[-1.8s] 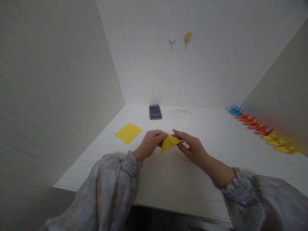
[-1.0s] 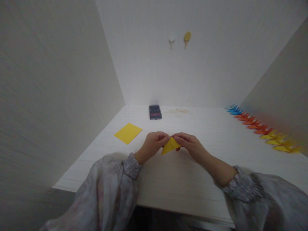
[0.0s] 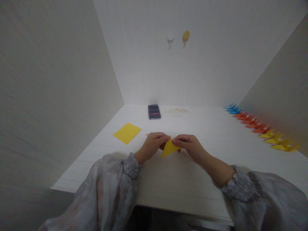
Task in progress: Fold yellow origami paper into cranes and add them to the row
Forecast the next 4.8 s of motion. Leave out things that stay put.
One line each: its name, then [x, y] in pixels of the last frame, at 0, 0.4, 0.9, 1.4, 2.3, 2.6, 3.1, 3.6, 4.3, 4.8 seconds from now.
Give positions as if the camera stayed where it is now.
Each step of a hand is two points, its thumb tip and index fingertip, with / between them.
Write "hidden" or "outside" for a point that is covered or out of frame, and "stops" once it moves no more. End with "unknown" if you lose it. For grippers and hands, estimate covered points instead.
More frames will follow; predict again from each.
folded yellow origami paper: [169, 148] [171, 150] [169, 144] [168, 140] [173, 150] [172, 149] [167, 140] [172, 137] stops
left hand: [171, 136]/[171, 143] [174, 142]/[171, 144] [170, 137]/[168, 139] [168, 133]/[167, 136] [172, 141]/[172, 145] [171, 141]/[171, 145] [166, 134]/[165, 139] [169, 132]/[169, 135] [167, 131]/[169, 135] [168, 134]/[165, 130]
right hand: [173, 141]/[173, 144] [173, 142]/[172, 145] [177, 137]/[179, 142] [180, 134]/[179, 137] [174, 141]/[175, 144] [175, 142]/[177, 146] [185, 134]/[190, 140] [173, 139]/[171, 138] [176, 138]/[176, 142] [174, 137]/[174, 140]

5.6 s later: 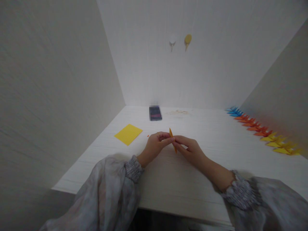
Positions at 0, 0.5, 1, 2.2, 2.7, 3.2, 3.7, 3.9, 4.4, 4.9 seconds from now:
folded yellow origami paper: [173, 140] [173, 140] [175, 139] [177, 145] [176, 140] [176, 144] [174, 144] [174, 144] [173, 149] [172, 149]
right hand: [174, 144]/[168, 140] [174, 143]/[169, 139] [177, 143]/[172, 136] [180, 143]/[171, 138] [182, 137]/[177, 132] [177, 137]/[176, 139] [177, 138]/[175, 138] [177, 137]/[175, 138] [175, 139]/[175, 141] [173, 141]/[175, 145]

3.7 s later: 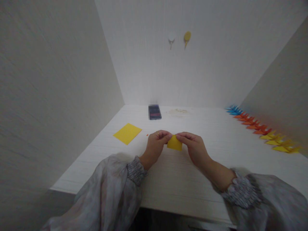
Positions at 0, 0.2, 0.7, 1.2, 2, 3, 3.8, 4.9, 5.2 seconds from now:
folded yellow origami paper: [175, 143] [174, 143] [173, 147] [173, 148] [178, 143] [173, 139] [176, 140] [171, 140] [170, 138]
left hand: [172, 135]/[172, 136] [172, 135]/[171, 137] [172, 137]/[172, 139] [173, 136]/[172, 141] [175, 144]/[170, 130] [174, 139]/[169, 133] [174, 141]/[168, 141] [174, 140]/[167, 133] [174, 138]/[169, 133]
right hand: [177, 136]/[175, 137] [177, 136]/[176, 137] [175, 138]/[175, 139] [174, 139]/[176, 144] [179, 135]/[179, 140] [173, 141]/[174, 143] [179, 134]/[180, 131] [181, 133]/[179, 131] [172, 141]/[174, 143]

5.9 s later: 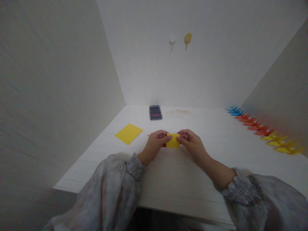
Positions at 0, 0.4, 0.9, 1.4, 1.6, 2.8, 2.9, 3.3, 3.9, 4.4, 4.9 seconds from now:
right hand: [177, 138]/[178, 135] [178, 137]/[180, 133] [180, 136]/[177, 133] [178, 138]/[174, 135] [179, 137]/[174, 134] [181, 140]/[174, 138] [181, 140]/[174, 138] [180, 142]/[173, 139] [181, 143]/[173, 140] [183, 144]/[174, 142] [181, 146]/[171, 142]

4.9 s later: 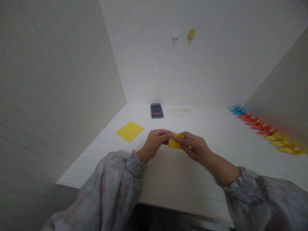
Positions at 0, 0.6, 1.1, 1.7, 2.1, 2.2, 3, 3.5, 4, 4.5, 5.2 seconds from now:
folded yellow origami paper: [175, 142] [175, 138] [174, 137] [174, 139] [174, 139] [174, 139] [177, 140] [176, 143] [178, 141] [181, 142] [175, 135]
left hand: [174, 134]/[176, 136] [173, 132]/[173, 133] [172, 130]/[172, 132] [174, 135]/[171, 132] [174, 135]/[168, 130] [175, 135]/[168, 131] [171, 129]/[170, 128] [176, 138]/[172, 131] [174, 136]/[167, 129] [176, 141]/[171, 133] [176, 138]/[169, 131]
right hand: [182, 144]/[172, 141] [177, 137]/[178, 131] [177, 136]/[179, 138] [176, 139]/[179, 139] [177, 137]/[178, 140] [177, 137]/[178, 140] [179, 137]/[181, 139] [176, 139]/[177, 141] [179, 136]/[179, 138] [181, 136]/[182, 138] [176, 137]/[176, 139]

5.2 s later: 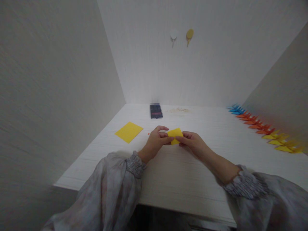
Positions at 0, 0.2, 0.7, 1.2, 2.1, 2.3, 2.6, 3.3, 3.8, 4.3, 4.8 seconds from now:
left hand: [176, 138]/[169, 131] [176, 139]/[172, 133] [171, 135]/[172, 135] [175, 137]/[168, 133] [177, 144]/[177, 135] [177, 145]/[178, 134] [178, 147]/[178, 135] [176, 142]/[176, 133] [177, 146]/[178, 134] stops
right hand: [176, 137]/[176, 139] [177, 138]/[177, 140] [181, 139]/[177, 135] [179, 143]/[177, 139] [180, 135]/[181, 139] [181, 134]/[181, 138] [180, 134]/[182, 138] [182, 137]/[182, 137] [182, 136]/[182, 138] [180, 136]/[184, 139] [178, 138]/[182, 140]

